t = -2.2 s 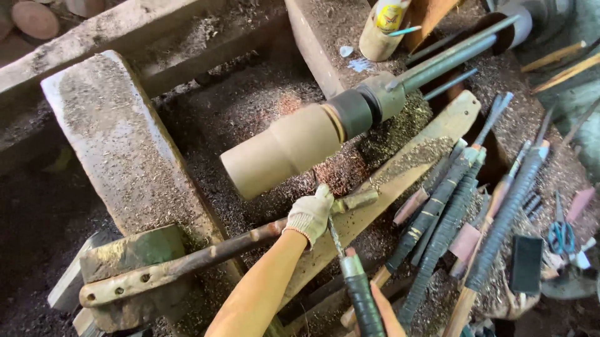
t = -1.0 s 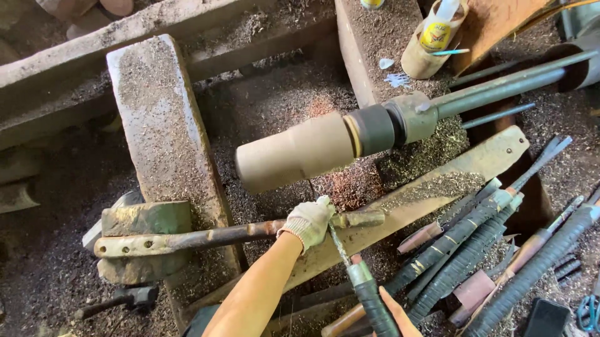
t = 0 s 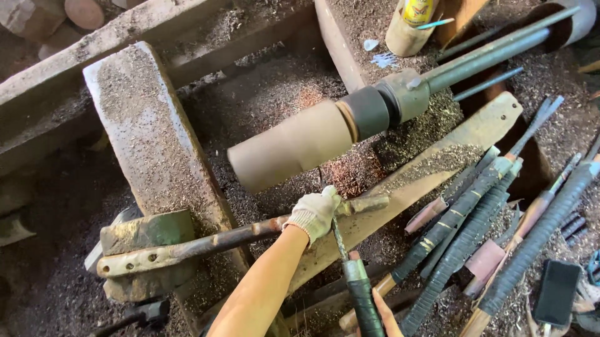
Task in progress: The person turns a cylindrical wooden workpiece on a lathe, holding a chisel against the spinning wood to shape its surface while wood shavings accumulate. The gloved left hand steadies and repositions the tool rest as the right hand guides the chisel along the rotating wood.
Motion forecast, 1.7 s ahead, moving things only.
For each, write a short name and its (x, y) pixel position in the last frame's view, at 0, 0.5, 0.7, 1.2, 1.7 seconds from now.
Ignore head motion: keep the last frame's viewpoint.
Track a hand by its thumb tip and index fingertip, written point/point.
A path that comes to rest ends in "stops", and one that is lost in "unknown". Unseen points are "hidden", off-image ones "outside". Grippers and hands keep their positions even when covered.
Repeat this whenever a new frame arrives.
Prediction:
long chisel with black wrapped handle: (354, 271) (365, 263) (368, 263) (365, 264) (353, 270)
right hand: (369, 325)/(375, 293) (386, 312)/(383, 285) (392, 314)/(390, 282) (389, 318)/(386, 285) (366, 322)/(371, 292)

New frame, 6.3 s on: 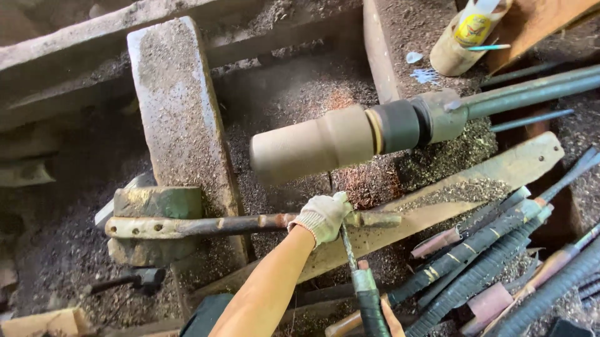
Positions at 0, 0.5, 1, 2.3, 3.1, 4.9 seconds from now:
long chisel with black wrapped handle: (364, 279) (371, 275) hidden (409, 281) (385, 285) (396, 286)
tool rest bar on a wooden block: (232, 226) (232, 226) (229, 222) (261, 229) stops
left hand: (338, 219)/(338, 208) (328, 225)/(336, 211) (312, 233)/(309, 211) (369, 226)/(376, 215) (370, 221)/(377, 213) (378, 227)/(384, 215)

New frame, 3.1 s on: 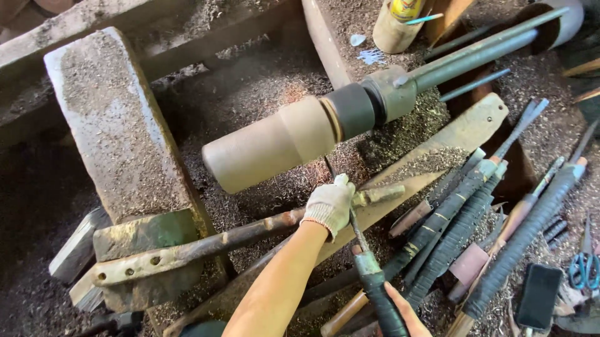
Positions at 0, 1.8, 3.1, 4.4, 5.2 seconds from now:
long chisel with black wrapped handle: (367, 263) (377, 261) (378, 260) (365, 266) (378, 258)
left hand: (340, 204)/(345, 195) (348, 208)/(351, 196) (346, 205)/(347, 194) (355, 195)/(351, 190) (343, 205)/(345, 197)
right hand: (387, 326)/(387, 289) (402, 325)/(396, 289) (405, 318)/(400, 282) (373, 330)/(377, 297) (405, 324)/(396, 282)

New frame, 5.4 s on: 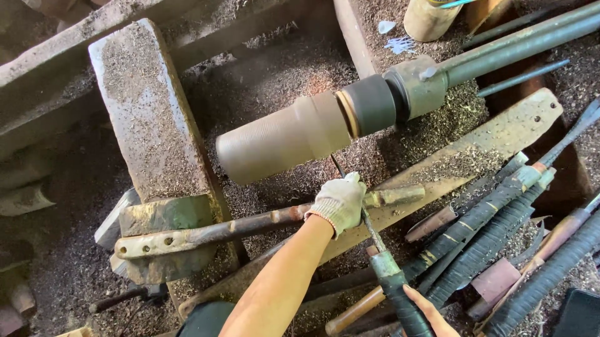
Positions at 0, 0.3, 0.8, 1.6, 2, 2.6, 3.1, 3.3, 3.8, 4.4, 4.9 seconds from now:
long chisel with black wrapped handle: (383, 263) (375, 266) (366, 271) (382, 267) (369, 269) (357, 273) (349, 268) (350, 269) (353, 268) (344, 271) (360, 270)
left hand: (349, 205)/(353, 197) (346, 211)/(355, 194) (346, 215)/(355, 199) (348, 212)/(350, 201) (349, 209)/(356, 198) (342, 204)/(342, 201) (330, 207)/(333, 199) (331, 207)/(333, 196) (332, 209)/(337, 197) (339, 199)/(337, 192) (331, 208)/(336, 198)
right hand: (407, 335)/(405, 289) (393, 335)/(394, 297) (382, 329)/(382, 301) outside/(406, 299) outside/(386, 303) outside/(379, 296) outside/(369, 291) outside/(371, 297) outside/(371, 293) (351, 336)/(363, 302) outside/(383, 295)

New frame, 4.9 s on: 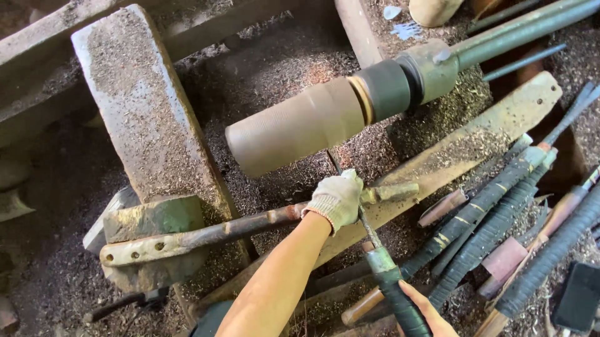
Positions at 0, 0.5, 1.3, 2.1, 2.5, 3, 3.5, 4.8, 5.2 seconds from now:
left hand: (348, 201)/(352, 190) (347, 203)/(352, 189) (350, 205)/(350, 193) (353, 207)/(354, 192) (356, 199)/(358, 192) (350, 207)/(346, 195) (347, 213)/(348, 201) (346, 214)/(342, 204) (347, 212)/(345, 200)
right hand: (402, 328)/(401, 284) (387, 328)/(390, 292) (394, 326)/(394, 288) (391, 323)/(392, 292) (379, 327)/(387, 293) (399, 326)/(400, 294) (400, 325)/(397, 295) (411, 324)/(410, 289) (403, 324)/(400, 294)

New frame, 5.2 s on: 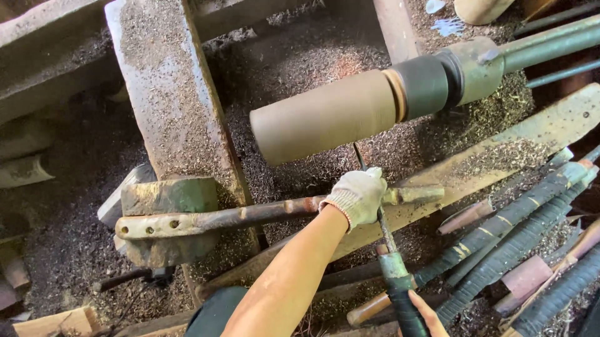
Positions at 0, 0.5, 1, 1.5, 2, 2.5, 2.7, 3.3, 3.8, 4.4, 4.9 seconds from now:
long chisel with black wrapped handle: (392, 265) (378, 269) (384, 268) (401, 259) (394, 261) (374, 262) (374, 263) (376, 260) (384, 260) (369, 259) (365, 262)
left hand: (370, 209)/(370, 196) (367, 206)/(375, 195) (370, 204)/(373, 193) (368, 205)/(365, 193) (373, 206)/(374, 193) (366, 203)/(377, 189) (367, 202)/(382, 188) (368, 200)/(380, 188) (368, 200)/(378, 186) (364, 201)/(377, 189) (351, 197)/(363, 184)
right hand: (409, 330)/(409, 300) (390, 327)/(390, 301) (397, 325)/(396, 300) outside/(419, 285) (407, 336)/(408, 296) (371, 332)/(386, 296) outside/(385, 295) outside/(385, 292) outside/(394, 290) (352, 336)/(383, 292) outside/(380, 292)

